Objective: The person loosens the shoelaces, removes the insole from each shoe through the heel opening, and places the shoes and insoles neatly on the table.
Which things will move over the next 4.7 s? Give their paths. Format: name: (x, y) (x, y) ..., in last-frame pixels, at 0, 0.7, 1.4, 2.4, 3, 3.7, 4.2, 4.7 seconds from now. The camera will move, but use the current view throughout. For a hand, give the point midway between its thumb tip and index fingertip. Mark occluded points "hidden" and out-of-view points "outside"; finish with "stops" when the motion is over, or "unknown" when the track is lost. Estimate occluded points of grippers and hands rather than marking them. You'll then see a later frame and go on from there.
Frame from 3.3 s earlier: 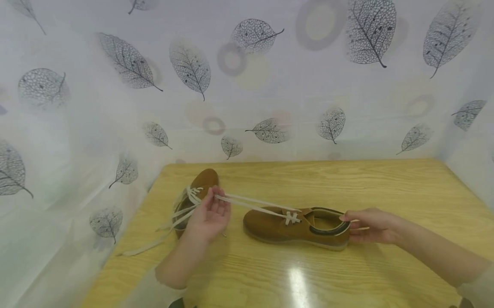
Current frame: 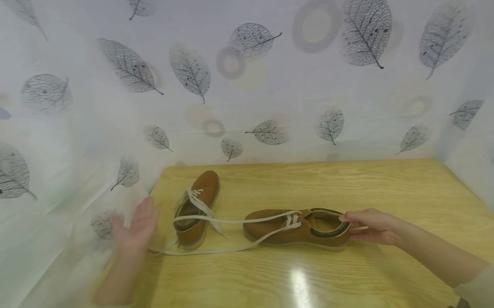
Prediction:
left hand: (124, 210) (170, 186) (236, 181) (292, 220) (291, 222) unknown
right hand: (341, 223) (342, 224) (341, 224) (341, 224) (338, 215) (328, 229) (324, 229) (317, 224)

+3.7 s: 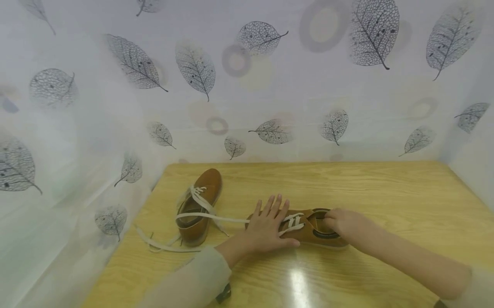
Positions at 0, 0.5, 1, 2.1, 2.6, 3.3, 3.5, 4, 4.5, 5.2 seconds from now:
tan insole: (323, 226) hidden hidden (332, 218) (339, 217) (340, 215) (340, 216) (343, 216) (347, 215) (349, 212)
right hand: (331, 228) (327, 229) (320, 224) (341, 214) (352, 205) (337, 227) (340, 225) (351, 226) (360, 223) (337, 222)

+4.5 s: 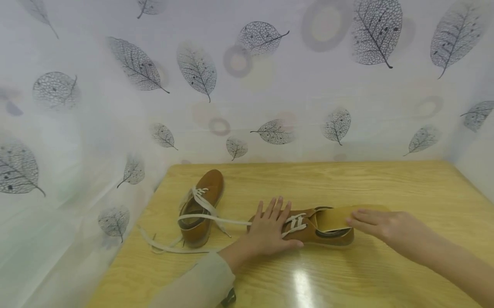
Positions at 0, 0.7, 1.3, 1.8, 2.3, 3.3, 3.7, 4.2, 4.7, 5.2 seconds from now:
tan insole: (350, 216) (352, 213) (355, 213) (364, 210) (370, 208) (380, 210) (399, 211) (422, 215) (429, 231) (431, 239)
right hand: (364, 225) (340, 223) (343, 225) (361, 216) (357, 216) (360, 217) (394, 216) (417, 222) (423, 236) (421, 248)

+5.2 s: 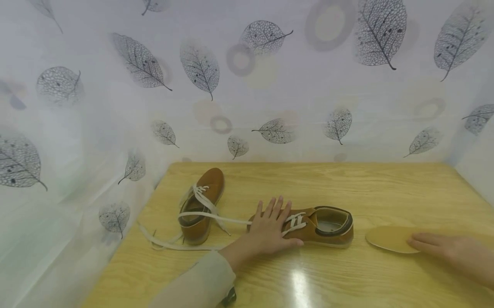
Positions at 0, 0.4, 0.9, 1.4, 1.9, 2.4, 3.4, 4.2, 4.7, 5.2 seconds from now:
brown leather shoe: (302, 227) (302, 227) (302, 227) (302, 227) (302, 227) (302, 227) (302, 227) (302, 224) (305, 211) (308, 205)
white shoelace: (210, 233) (210, 233) (210, 233) (210, 233) (210, 233) (210, 233) (210, 233) (210, 233) (226, 224) (228, 219)
right hand: (421, 250) (422, 250) (419, 246) (413, 249) (412, 240) (402, 215) (360, 210) (329, 211) (332, 206) (332, 202)

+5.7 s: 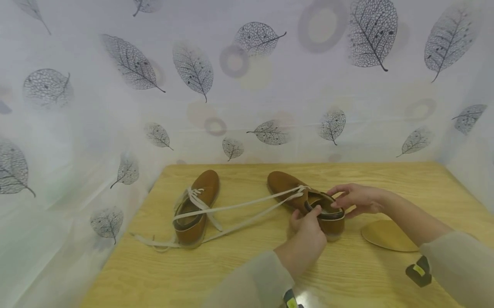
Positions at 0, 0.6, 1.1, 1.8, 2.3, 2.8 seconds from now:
brown leather shoe: (307, 202) (319, 195) (328, 191) (338, 191) stops
white shoelace: (226, 220) (234, 216) (241, 216) (247, 217) (248, 215) (249, 214)
left hand: (310, 209) (316, 198) (323, 193) (332, 192) (336, 191) (313, 183)
right hand: (330, 201) (338, 197) (347, 195) (358, 196) (361, 196) (363, 193)

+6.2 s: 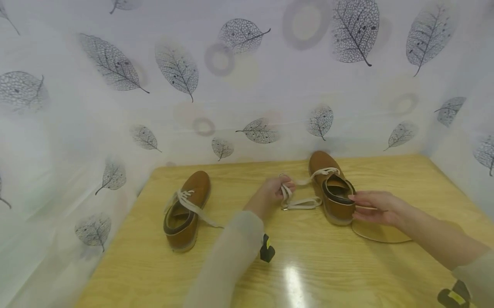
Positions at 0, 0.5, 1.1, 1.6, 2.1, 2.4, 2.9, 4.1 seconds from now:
left hand: (289, 179) (281, 186) (270, 184) (259, 196) (243, 199) (220, 201) (184, 207) (168, 214)
right hand: (351, 197) (350, 198) (354, 211) (336, 216) (307, 209) (287, 206) (260, 206) (186, 225)

